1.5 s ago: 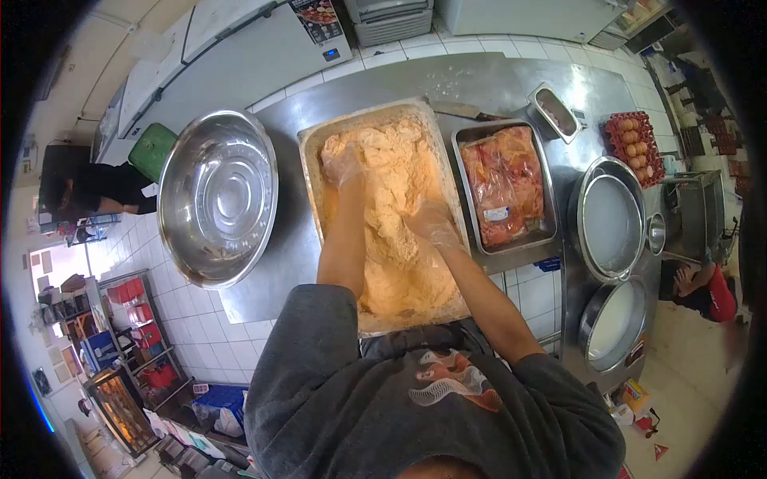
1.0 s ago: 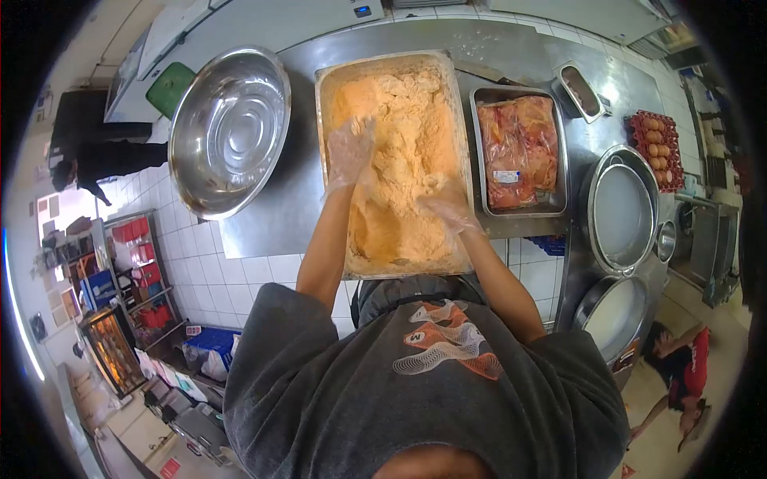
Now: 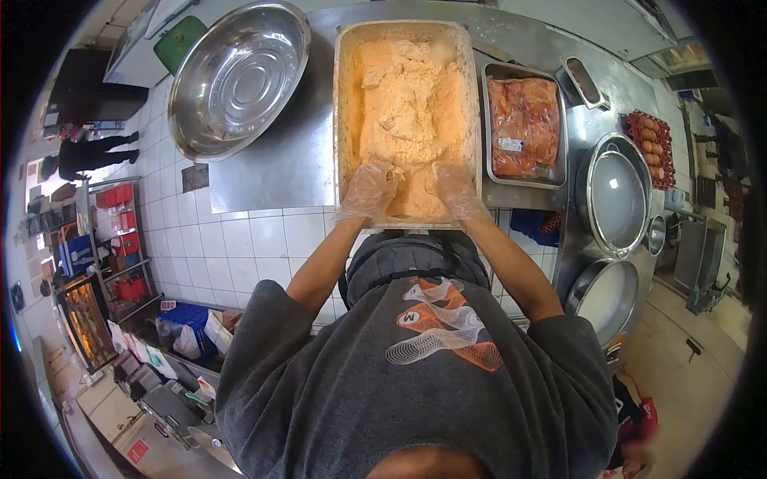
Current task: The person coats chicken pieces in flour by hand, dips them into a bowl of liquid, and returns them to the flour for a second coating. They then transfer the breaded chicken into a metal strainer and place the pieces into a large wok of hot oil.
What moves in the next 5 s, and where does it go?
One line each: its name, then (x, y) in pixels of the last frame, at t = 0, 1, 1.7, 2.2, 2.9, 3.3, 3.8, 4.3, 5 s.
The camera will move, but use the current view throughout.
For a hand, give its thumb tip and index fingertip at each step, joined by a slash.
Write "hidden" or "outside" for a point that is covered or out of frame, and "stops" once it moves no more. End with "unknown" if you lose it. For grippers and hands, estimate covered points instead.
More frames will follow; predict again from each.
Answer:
flour-coated chicken piece: (389, 180) (374, 176) (500, 137) (582, 190) (604, 187) stops
flour-coated chicken piece: (441, 177) (444, 169) (537, 151) (598, 195) (618, 183) stops
flour-coated chicken piece: hidden hidden hidden hidden hidden hidden (383, 137) (406, 139) (393, 152)
flour-coated chicken piece: hidden hidden hidden hidden hidden hidden (421, 108) (443, 129) (437, 147)
left hand: (397, 178)/(388, 167) (393, 177)/(379, 181) (575, 158)/(557, 153) (615, 193)/(615, 194) (617, 176)/(615, 172) (401, 124)/(400, 113) (389, 143)/(377, 131) (417, 142)/(404, 134) (412, 156)/(402, 151)
right hand: (438, 178)/(439, 174) (429, 176)/(446, 176) (595, 172)/(594, 175) (630, 203)/(630, 198) (630, 184)/(628, 176) (434, 116)/(430, 94) (424, 119)/(416, 99) (442, 135)/(448, 129) (432, 156)/(437, 145)

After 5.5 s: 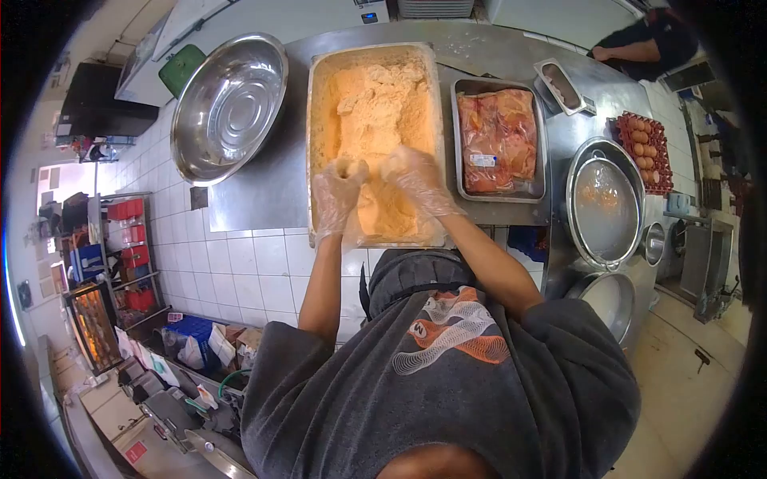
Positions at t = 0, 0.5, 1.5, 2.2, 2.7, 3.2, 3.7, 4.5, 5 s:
flour-coated chicken piece: (350, 169) (563, 156) (601, 194) hidden hidden hidden hidden hidden hidden
flour-coated chicken piece: (393, 166) (598, 185) (609, 201) hidden hidden hidden hidden hidden hidden
flour-coated chicken piece: hidden hidden hidden hidden hidden (330, 100) (345, 120) (331, 122) (439, 108)
flour-coated chicken piece: hidden hidden hidden hidden hidden (393, 94) (401, 124) (395, 120) (494, 118)
left hand: (365, 165)/(356, 167) (573, 165)/(561, 148) (592, 195)/(591, 187) (369, 95)/(358, 91) (349, 99)/(351, 97) (346, 100)/(336, 95) (356, 117)/(344, 115) (342, 116)/(334, 113) (460, 111)/(447, 100)
right hand: (387, 173)/(390, 164) (598, 189)/(595, 185) (609, 200)/(612, 187) (384, 82)/(384, 63) (388, 83)/(394, 65) (385, 110)/(393, 85) (395, 132)/(404, 116) (391, 111)/(399, 114) (490, 111)/(478, 113)

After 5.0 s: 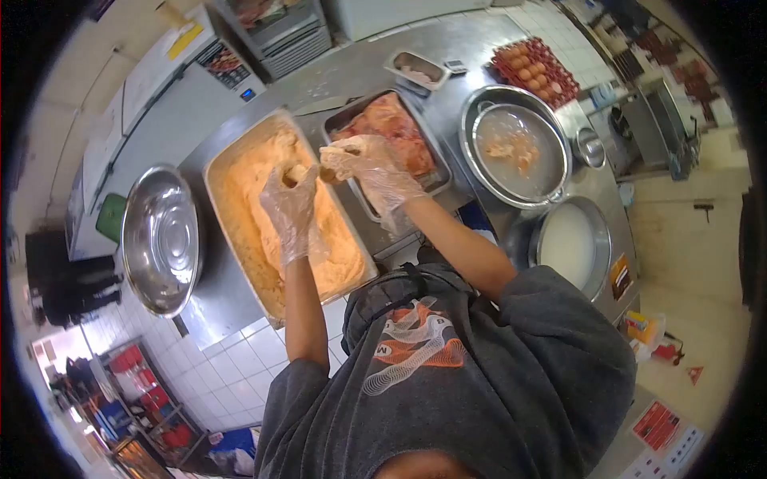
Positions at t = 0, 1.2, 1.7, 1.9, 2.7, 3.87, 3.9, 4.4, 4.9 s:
flour-coated chicken piece: (296, 175) (515, 142) hidden hidden hidden hidden hidden hidden hidden
flour-coated chicken piece: (340, 156) (532, 144) hidden hidden hidden hidden hidden hidden hidden
handful of floured chicken: hidden hidden hidden hidden hidden (261, 226) (262, 227) (275, 238) (279, 231)
handful of floured chicken: hidden hidden hidden hidden hidden hidden hidden (313, 217) (331, 204)
left hand: (314, 167)/(301, 163) (518, 135)/(517, 124) (298, 198)/(270, 193) (282, 175)/(258, 162) (271, 172)/(271, 171) (249, 222)/(248, 215) (250, 225)/(249, 217) (256, 237)/(265, 222) (265, 228)/(264, 222)
right hand: (331, 154)/(327, 159) (536, 137)/(535, 124) (292, 162)/(283, 154) (277, 148)/(276, 147) (290, 159)/(287, 152) (276, 159)/(278, 140) (277, 157)/(280, 139) (283, 200)/(283, 203) (316, 196)/(313, 199)

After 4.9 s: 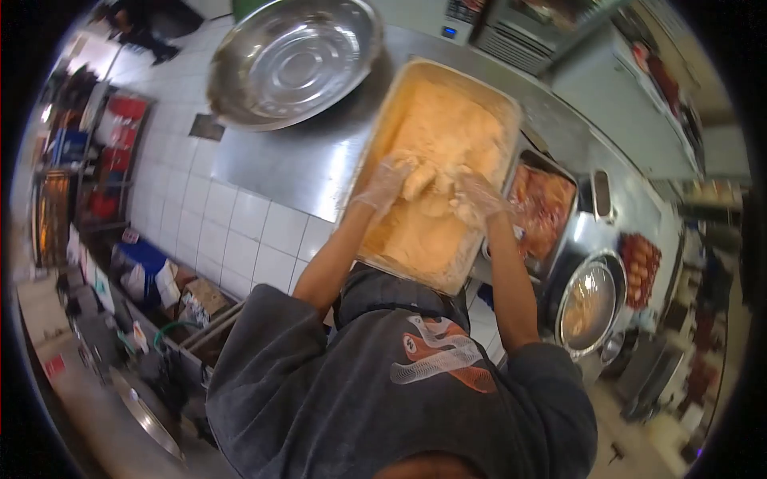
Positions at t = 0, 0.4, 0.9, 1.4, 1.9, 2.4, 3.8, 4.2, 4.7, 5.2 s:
handful of floured chicken: (417, 180) (419, 179) (430, 169) (405, 185) (427, 177) (425, 170) (404, 181) (395, 182) (390, 185) (437, 200)
handful of floured chicken: (461, 201) (461, 182) (458, 191) (453, 193) (451, 184) (447, 177) (453, 184) (449, 194) (444, 196) (493, 219)
left hand: (412, 165)/(412, 157) (423, 188)/(419, 152) (429, 186)/(437, 172) (404, 191)/(407, 184) (436, 181)/(418, 172) (430, 172)/(416, 167) (411, 173)/(400, 171) (403, 177)/(391, 173) (398, 177)/(384, 175) (455, 196)/(432, 194)
right hand: (459, 183)/(451, 181) (454, 184)/(459, 189) (453, 204)/(468, 185) (450, 208)/(454, 187) (453, 188)/(455, 179) (444, 176)/(449, 171) (453, 188)/(455, 172) (455, 195)/(457, 178) (446, 194)/(456, 180) (500, 224)/(503, 205)

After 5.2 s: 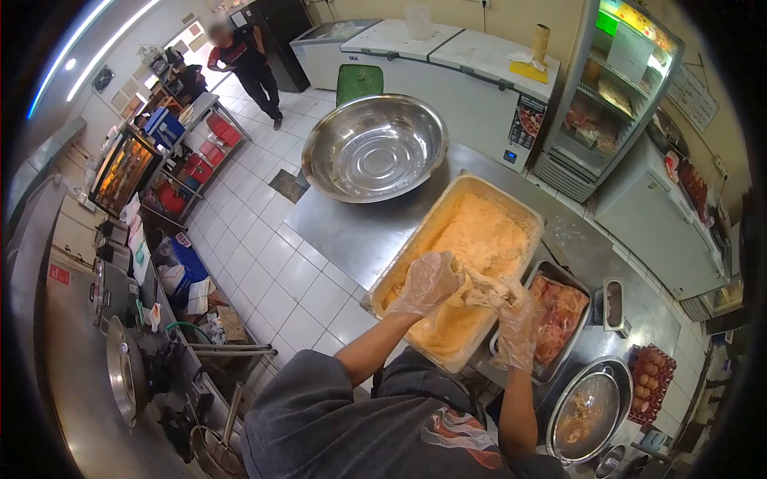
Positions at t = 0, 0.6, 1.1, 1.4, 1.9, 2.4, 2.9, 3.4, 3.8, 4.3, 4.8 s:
handful of floured chicken: (452, 275) (622, 374) (574, 418) (573, 417) (571, 410) (571, 410) hidden hidden hidden hidden hidden
handful of floured chicken: (489, 291) (645, 410) (615, 429) (611, 421) (604, 400) (598, 404) hidden hidden hidden hidden hidden
left hand: (464, 272)/(448, 268) (625, 381)/(626, 368) (577, 417)/(581, 411) (583, 407)/(584, 406) (579, 412)/(580, 405) (577, 413)/(579, 407) (530, 330)/(522, 311) (415, 301)/(411, 291) (435, 312)/(425, 295) (434, 294)/(434, 270) (419, 294)/(415, 286)
right hand: (493, 294)/(499, 282) (640, 413)/(648, 407) (619, 434)/(625, 424) (612, 426)/(624, 415) (611, 405)/(615, 398) (603, 423)/(610, 417) (572, 367)/(576, 350) (474, 280)/(486, 279) (451, 306)/(453, 308) (461, 293)/(455, 292) (451, 314)/(460, 314)

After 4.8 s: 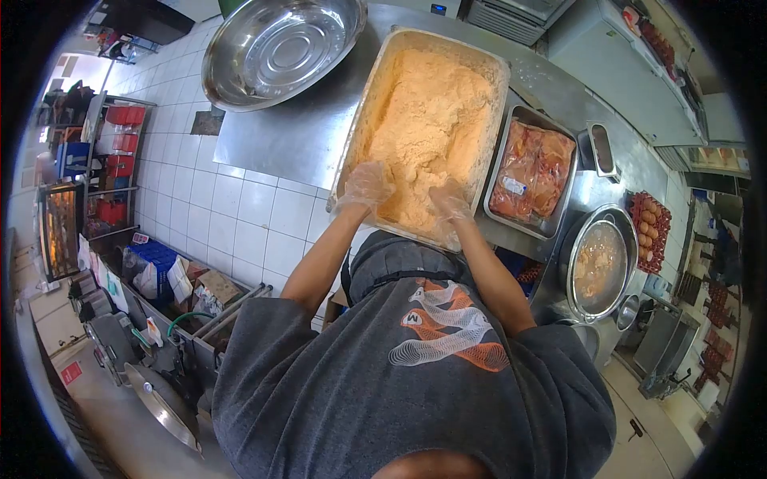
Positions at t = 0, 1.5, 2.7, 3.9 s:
flour-coated chicken piece: (381, 182) (397, 180) (385, 181) (396, 160)
flour-coated chicken piece: hidden hidden (422, 182) (448, 170)
left hand: (389, 177)/(381, 169) (405, 186)/(403, 171) (390, 189)/(383, 178) (399, 170)/(399, 161)
right hand: (432, 189)/(441, 185) (393, 186)/(399, 182) (416, 189)/(426, 181) (450, 170)/(452, 171)

